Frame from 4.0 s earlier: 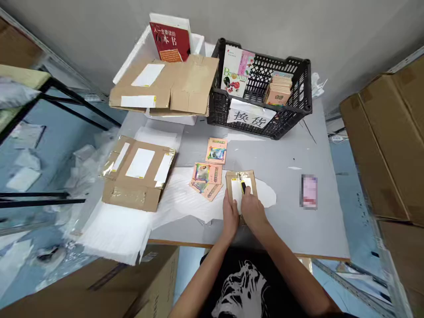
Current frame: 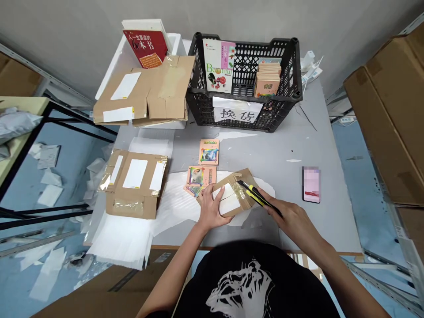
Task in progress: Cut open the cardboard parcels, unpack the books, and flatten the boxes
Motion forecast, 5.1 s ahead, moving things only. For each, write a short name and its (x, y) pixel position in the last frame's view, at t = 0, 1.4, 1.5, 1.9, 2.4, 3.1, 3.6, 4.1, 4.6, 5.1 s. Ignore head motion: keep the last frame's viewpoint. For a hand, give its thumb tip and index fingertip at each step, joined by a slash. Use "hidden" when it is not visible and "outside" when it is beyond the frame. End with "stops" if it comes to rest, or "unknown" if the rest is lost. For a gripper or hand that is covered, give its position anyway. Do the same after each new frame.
small taped cardboard parcel: (230, 195) (232, 194) (232, 193) (234, 196) (235, 197) (241, 200) (240, 207) (233, 215) (232, 214) (227, 201)
yellow and black utility knife: (259, 198) (264, 201) (266, 203) (272, 210) (272, 215) (288, 198) (258, 178) (262, 207) (266, 185) (265, 189)
left hand: (231, 212)/(225, 186) (232, 210)/(226, 186) (232, 210)/(227, 186) (234, 211)/(231, 188) (235, 211)/(232, 188) (244, 216)/(251, 191) (227, 212)/(209, 195) (246, 195)/(220, 179) (251, 204)/(230, 180) (244, 210)/(232, 180)
right hand: (268, 207)/(259, 191) (272, 210)/(262, 193) (274, 212)/(264, 194) (280, 219)/(269, 200) (283, 229)/(273, 208) (294, 211)/(290, 190) (262, 183)/(260, 170) (263, 205)/(263, 194) (271, 194)/(265, 187) (274, 197)/(263, 183)

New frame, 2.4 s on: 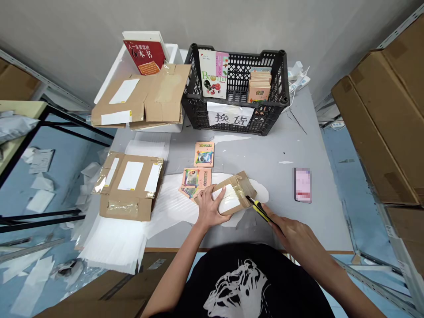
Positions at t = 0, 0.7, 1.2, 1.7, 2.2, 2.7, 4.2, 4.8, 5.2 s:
small taped cardboard parcel: (228, 197) (234, 199) (233, 206) (226, 214) (225, 214) (220, 200) (218, 196) (222, 192) (226, 196)
yellow and black utility knife: (262, 212) (276, 195) (250, 178) (254, 206) (257, 184) (255, 187) (257, 197) (265, 168) (257, 171)
left hand: (229, 211)/(225, 188) (237, 216)/(243, 191) (220, 212)/(202, 195) (239, 195)/(214, 180) (244, 203)/(223, 180) (237, 210)/(224, 180) (232, 206)/(218, 178) (240, 192)/(224, 169) (226, 189)/(211, 176)
right hand: (272, 225)/(263, 205) (282, 207)/(278, 188) (253, 183)/(252, 171) (254, 204)/(256, 194) (262, 193)/(257, 186) (264, 194)/(253, 182) (266, 205)/(252, 194) (271, 179)/(267, 165) (253, 178)/(255, 170)

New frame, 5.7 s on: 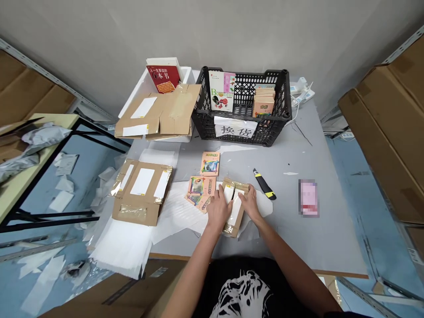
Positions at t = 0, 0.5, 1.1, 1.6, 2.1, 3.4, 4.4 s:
small taped cardboard parcel: (231, 208) (226, 207) (234, 208) (234, 206) (225, 206) (241, 209) (245, 212)
yellow and black utility knife: (264, 185) (264, 185) (264, 185) (264, 185) (264, 185) (265, 182) (291, 203)
small orange books in white foam wrap: hidden (225, 204) (230, 206) (232, 204) (227, 203) (242, 210) (245, 211)
left hand: (230, 200)/(219, 186) (216, 195)/(218, 195) (217, 199)/(218, 198) (215, 198)/(216, 193) (209, 206)/(190, 197) (230, 199)/(235, 187) (235, 198)/(241, 189)
right hand: (240, 193)/(246, 184) (241, 194)/(246, 183) (237, 196)/(242, 179) (240, 192)/(244, 178) (245, 204)/(239, 190) (268, 191)/(271, 186) (303, 209)/(297, 197)

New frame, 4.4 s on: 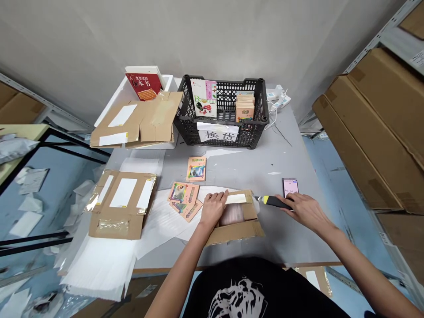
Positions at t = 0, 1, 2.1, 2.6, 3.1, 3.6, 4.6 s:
small taped cardboard parcel: (233, 215) (231, 216) (229, 221) (224, 220) (226, 219) (190, 191) (172, 178)
yellow and black utility knife: (274, 201) (249, 185) stops
small orange books in white foam wrap: (232, 214) (231, 215) (232, 216) (225, 221) (227, 220) hidden hidden
left hand: (222, 202)/(228, 192) (216, 202)/(218, 195) (220, 220)/(216, 200) (192, 230)/(204, 209) (204, 221)/(202, 209) (161, 204)/(155, 181) (154, 194)/(146, 184)
right hand: (284, 206)/(279, 196) (243, 207)/(247, 193) (246, 207)/(244, 197) (254, 198)/(253, 195) (244, 206)/(246, 203) (219, 186)/(214, 173) (198, 178)/(200, 175)

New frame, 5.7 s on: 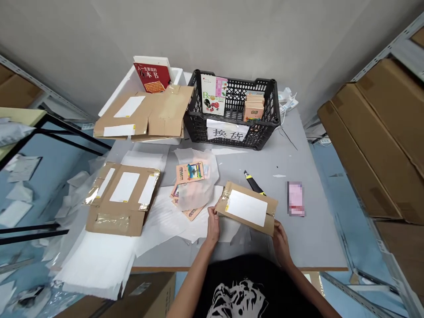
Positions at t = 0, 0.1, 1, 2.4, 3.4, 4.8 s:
small taped cardboard parcel: (246, 208) (249, 211) (246, 211) (247, 217) (246, 209) (234, 202)
yellow and black utility knife: (254, 185) (254, 185) (254, 185) (256, 182) (276, 190) (269, 198)
left hand: (216, 214)/(218, 212) (217, 213)/(219, 211) (223, 207)/(222, 200) (235, 206)/(225, 195) (228, 211)/(223, 211) (234, 217)/(232, 194)

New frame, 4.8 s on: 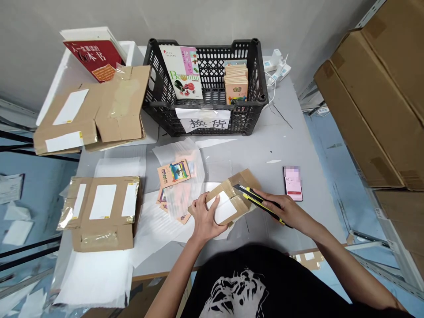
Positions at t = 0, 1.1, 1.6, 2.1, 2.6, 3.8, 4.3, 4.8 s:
small taped cardboard parcel: (224, 203) (225, 204) (236, 200) (242, 192) (244, 195) (245, 194) (247, 194) (235, 198)
yellow and black utility knife: (260, 201) (270, 218) (254, 195) (246, 185) (243, 190) (285, 231) (287, 214) (289, 216)
left hand: (226, 219)/(220, 196) (228, 216)/(221, 195) (235, 199)/(225, 185) (236, 201)/(233, 185) (236, 201)/(233, 184) (234, 201)/(235, 183) (250, 204)/(261, 181) (237, 219)/(231, 180)
right hand: (263, 205)/(254, 194) (279, 220)/(267, 204) (258, 204)/(255, 186) (254, 197)/(246, 179) (251, 206)/(244, 187) (301, 248)/(288, 220) (293, 223)/(288, 201) (292, 225)/(286, 201)

